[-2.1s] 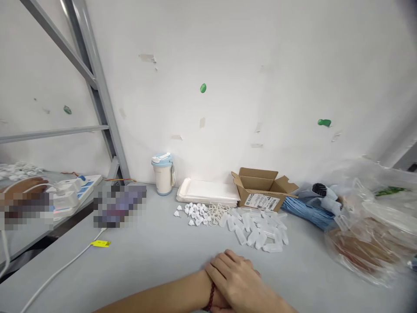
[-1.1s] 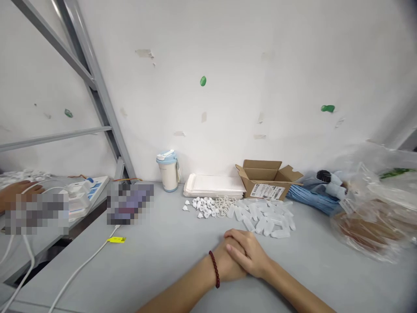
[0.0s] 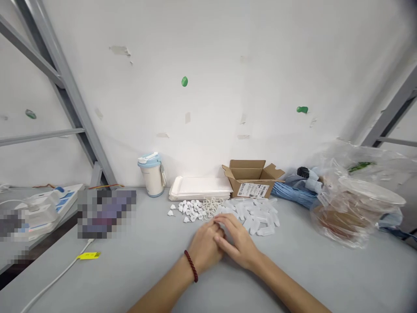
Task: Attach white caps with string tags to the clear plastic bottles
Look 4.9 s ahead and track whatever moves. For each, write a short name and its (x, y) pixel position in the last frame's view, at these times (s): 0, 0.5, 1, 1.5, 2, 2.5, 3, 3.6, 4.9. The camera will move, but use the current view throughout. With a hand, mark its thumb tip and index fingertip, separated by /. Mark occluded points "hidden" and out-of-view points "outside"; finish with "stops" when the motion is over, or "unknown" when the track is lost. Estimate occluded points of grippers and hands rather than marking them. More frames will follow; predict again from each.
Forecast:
clear plastic bottle: hidden hidden hidden (231, 216) (234, 220) (219, 217) (218, 219) (220, 219) (220, 225)
white string tag: hidden hidden hidden (204, 208) (201, 237) stops
left hand: (224, 237)/(228, 239) (208, 218)/(213, 219) (207, 215)/(215, 213) (207, 211)/(210, 198) (206, 208)/(207, 204) (211, 210)/(211, 210) (218, 216)/(219, 214) (218, 219)/(225, 215) (220, 220)/(222, 231)
right hand: (218, 237)/(213, 223) (216, 228)/(213, 217) (218, 226)/(218, 223) (228, 216)/(221, 216) (229, 216)/(224, 216) (223, 224)/(222, 221) (222, 226)/(217, 214) (222, 224)/(219, 215) (222, 226)/(217, 221)

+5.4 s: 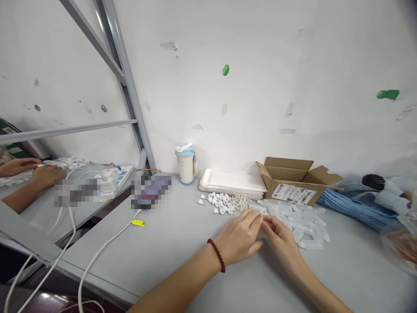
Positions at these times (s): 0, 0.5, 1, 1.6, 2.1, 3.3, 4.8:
clear plastic bottle: (250, 220) (243, 218) (211, 222) (211, 232) (214, 225) stops
clear plastic bottle: hidden hidden hidden hidden hidden (262, 214) (254, 218)
left hand: (263, 243)/(268, 222) (247, 225)/(251, 210) (212, 243)/(219, 222) (206, 246)/(216, 229) (223, 208)/(226, 211) (240, 212)/(236, 212) (244, 212)/(243, 209)
right hand: (259, 219)/(256, 218) (252, 228)/(247, 220) (241, 254)/(231, 246) (244, 249)/(234, 242) (245, 248)/(235, 243) (262, 224)/(258, 220) (264, 229)/(260, 221)

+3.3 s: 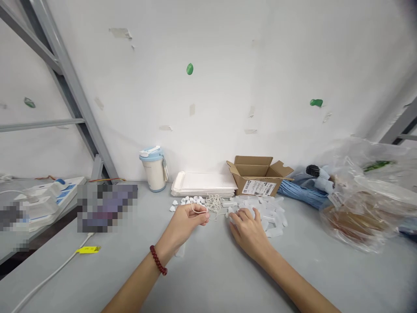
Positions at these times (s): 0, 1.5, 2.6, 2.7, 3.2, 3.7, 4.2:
clear plastic bottle: (233, 211) (223, 218) (222, 225) (223, 224) (223, 230) stops
white string tag: (198, 211) (202, 213) (212, 220) (212, 220) (211, 221) (217, 223) (219, 219)
left hand: (211, 214)/(207, 215) (214, 213)/(214, 210) (225, 224)/(231, 216) (223, 224)/(232, 216) (225, 231)/(232, 220) (224, 227)/(228, 232) (214, 221)/(219, 220)
right hand: (234, 221)/(230, 218) (233, 227)/(229, 220) (227, 235)/(224, 218) (227, 235)/(224, 217) (226, 240)/(219, 224) (224, 241)/(222, 226) (224, 238)/(219, 222)

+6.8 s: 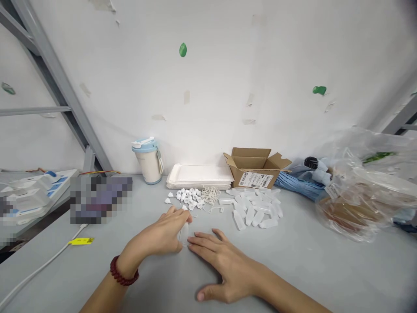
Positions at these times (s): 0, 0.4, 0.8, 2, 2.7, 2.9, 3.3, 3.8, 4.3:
clear plastic bottle: hidden hidden hidden (237, 213) (221, 219) (220, 221) (219, 223) (220, 223) (217, 218)
white string tag: hidden hidden hidden hidden (208, 213) (208, 215) (215, 218) (224, 224) hidden
left hand: (173, 243)/(191, 227) (173, 245)/(190, 231) (195, 248)/(198, 224) (214, 221)/(225, 212) (210, 213)/(217, 216) (212, 215)/(217, 216) (216, 220)/(220, 220) (219, 222)/(224, 228) (212, 218)/(216, 218)
right hand: (203, 304)/(186, 245) (202, 312)/(185, 245) outside/(184, 246) (239, 215)/(239, 216) (224, 226)/(220, 217) (223, 227)/(218, 220) (221, 229)/(216, 223) (220, 227)/(219, 212) (220, 224)/(215, 220)

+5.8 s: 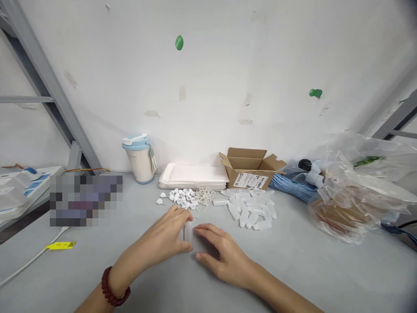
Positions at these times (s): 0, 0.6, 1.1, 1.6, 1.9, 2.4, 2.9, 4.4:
clear plastic bottle: (188, 233) (184, 237) (185, 237) (189, 242) stops
clear plastic bottle: hidden hidden hidden hidden hidden hidden (223, 212) (212, 216)
white string tag: hidden hidden hidden hidden hidden hidden (204, 199) (199, 211)
left hand: (186, 243)/(193, 224) (179, 246)/(192, 228) (180, 246)/(192, 229) (199, 225)/(201, 213) (208, 217)/(210, 219) (215, 219)/(214, 215) (188, 187)/(203, 196) (209, 215)/(207, 211)
right hand: (199, 259)/(192, 234) (196, 275)/(186, 247) (195, 276)/(185, 248) (212, 233)/(206, 224) (221, 218)/(216, 206) (218, 219)/(214, 210) (216, 225)/(211, 218) (215, 222)/(212, 215)

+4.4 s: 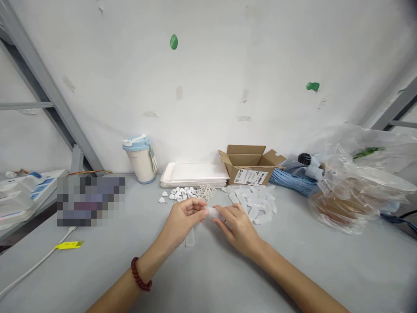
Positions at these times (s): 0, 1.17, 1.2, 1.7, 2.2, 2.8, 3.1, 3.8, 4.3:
clear plastic bottle: (212, 212) (213, 216) (213, 216) (215, 216) (216, 212) (219, 214) (218, 215) (203, 224) (198, 233)
white string tag: (199, 208) (200, 213) (200, 214) (200, 214) (208, 210) hidden hidden hidden hidden
left hand: (210, 211)/(208, 207) (211, 217)/(207, 214) (211, 217)/(207, 214) (210, 214)/(207, 220) (213, 217)/(213, 218) (216, 226)/(220, 212) (216, 230)/(221, 212) (204, 232)/(204, 217) (196, 242)/(200, 228)
right hand: (216, 218)/(213, 211) (216, 221)/(211, 213) (216, 221)/(211, 213) (215, 222)/(211, 211) (217, 219)/(214, 210) (218, 213)/(219, 209) (213, 217)/(218, 213) (212, 219)/(207, 219) (209, 238)/(199, 229)

